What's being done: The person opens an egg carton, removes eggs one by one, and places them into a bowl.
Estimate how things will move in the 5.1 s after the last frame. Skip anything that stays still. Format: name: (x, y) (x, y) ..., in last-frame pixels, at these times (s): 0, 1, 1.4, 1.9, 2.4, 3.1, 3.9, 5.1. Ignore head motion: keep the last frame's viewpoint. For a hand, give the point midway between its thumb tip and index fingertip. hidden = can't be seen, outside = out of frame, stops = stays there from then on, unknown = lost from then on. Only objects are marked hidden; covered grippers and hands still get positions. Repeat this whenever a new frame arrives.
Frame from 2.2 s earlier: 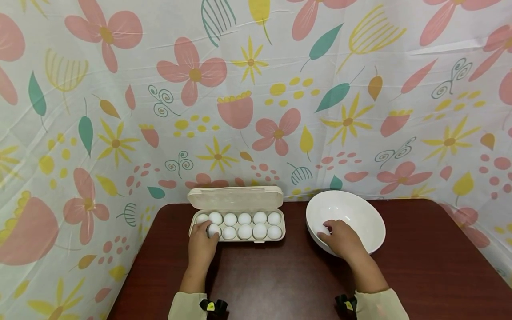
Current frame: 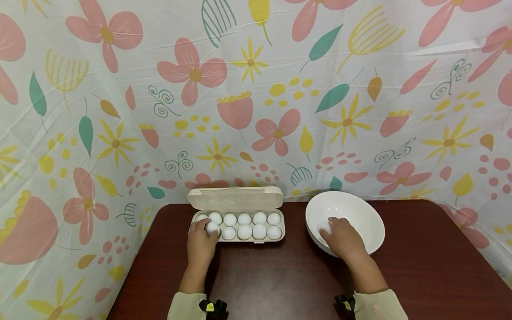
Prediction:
white egg: (212, 228) (226, 222) (234, 223) (246, 228) (258, 233) (266, 240) (271, 242) (281, 235)
left hand: (221, 226) (235, 220) (244, 220) (256, 226) (268, 232) (277, 238) (282, 241) (265, 229)
right hand: (334, 226) (323, 214) (314, 216) (298, 226) (286, 238) (280, 244) (280, 244) (289, 235)

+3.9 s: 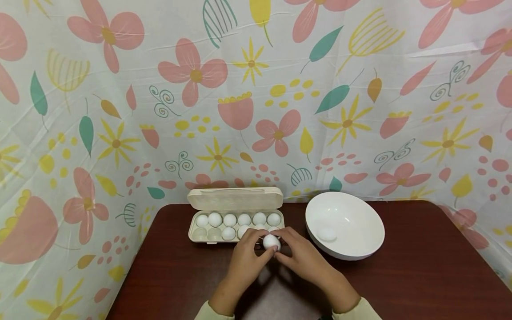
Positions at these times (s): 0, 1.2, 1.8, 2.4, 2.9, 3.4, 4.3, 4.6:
white egg: (271, 243) (281, 236) (297, 223) (312, 217) (318, 221) (320, 227) (320, 232) (321, 232)
left hand: (282, 241) (265, 229) (246, 223) (234, 222) (231, 226) (234, 227) (239, 230) (239, 231)
right hand: (280, 244) (289, 236) (306, 223) (321, 217) (328, 221) (328, 226) (328, 233) (328, 233)

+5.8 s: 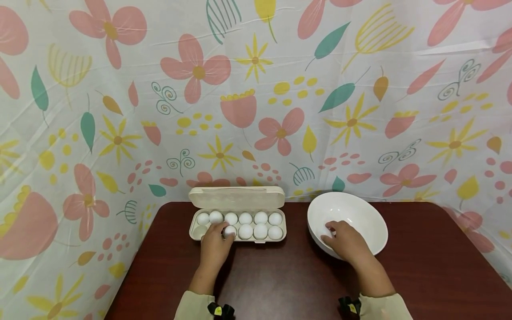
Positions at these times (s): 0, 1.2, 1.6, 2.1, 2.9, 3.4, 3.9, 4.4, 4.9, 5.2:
white egg: (230, 231) (229, 227) (232, 224) (241, 226) (258, 233) (270, 241) (273, 243) (274, 243) (277, 242) (282, 239)
left hand: (239, 228) (238, 223) (241, 220) (250, 222) (268, 230) (280, 238) (283, 240) (285, 241) (284, 238) (275, 231)
right hand: (332, 232) (336, 226) (330, 219) (318, 221) (298, 232) (287, 243) (284, 245) (284, 245) (286, 244) (291, 240)

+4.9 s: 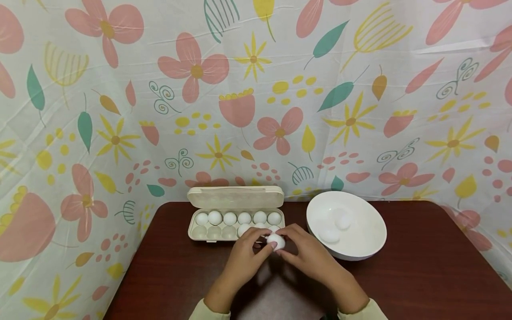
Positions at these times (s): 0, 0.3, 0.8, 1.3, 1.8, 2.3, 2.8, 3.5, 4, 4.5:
white egg: (276, 242) (281, 239) (291, 230) (305, 221) (314, 220) (321, 224) (321, 227) (321, 230) stops
left hand: (283, 238) (274, 231) (263, 227) (259, 228) stops
right hand: (285, 243) (290, 240) (299, 232) (315, 222) (324, 220) (330, 224) (330, 228) (329, 231) stops

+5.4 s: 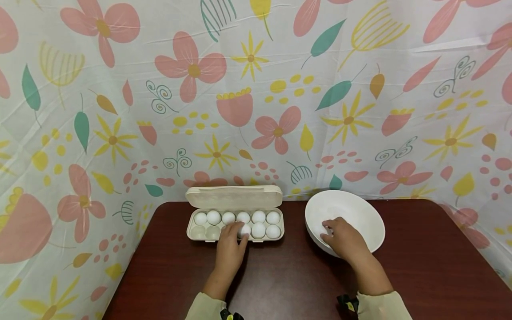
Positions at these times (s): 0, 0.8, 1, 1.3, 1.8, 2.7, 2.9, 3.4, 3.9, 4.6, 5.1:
white egg: (244, 229) (244, 229) (244, 227) (246, 223) (259, 215) (287, 220) (287, 220) (290, 220) (301, 213) (322, 206) (324, 217)
left hand: (255, 229) (254, 228) (254, 226) (255, 221) (269, 213) (298, 218) (298, 218) (296, 217) (280, 209) (272, 212) (269, 215)
right hand: (330, 231) (331, 227) (331, 223) (326, 216) (311, 213) (298, 221) (298, 222) (299, 222) (311, 214) (330, 206) (333, 216)

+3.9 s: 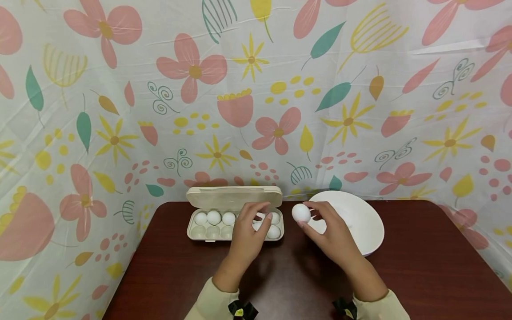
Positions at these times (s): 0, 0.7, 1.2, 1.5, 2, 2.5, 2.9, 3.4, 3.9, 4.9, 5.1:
white egg: (301, 213) (321, 207) (324, 217) (326, 223) (328, 231) (328, 235) stops
left hand: (280, 210) (272, 212) (269, 215) (269, 217) (269, 221) (269, 224) (270, 226) stops
right hand: (310, 215) (330, 206) (332, 216) (333, 224) (337, 232) (337, 236) (335, 239) (336, 240) (337, 242) (338, 238) (339, 238)

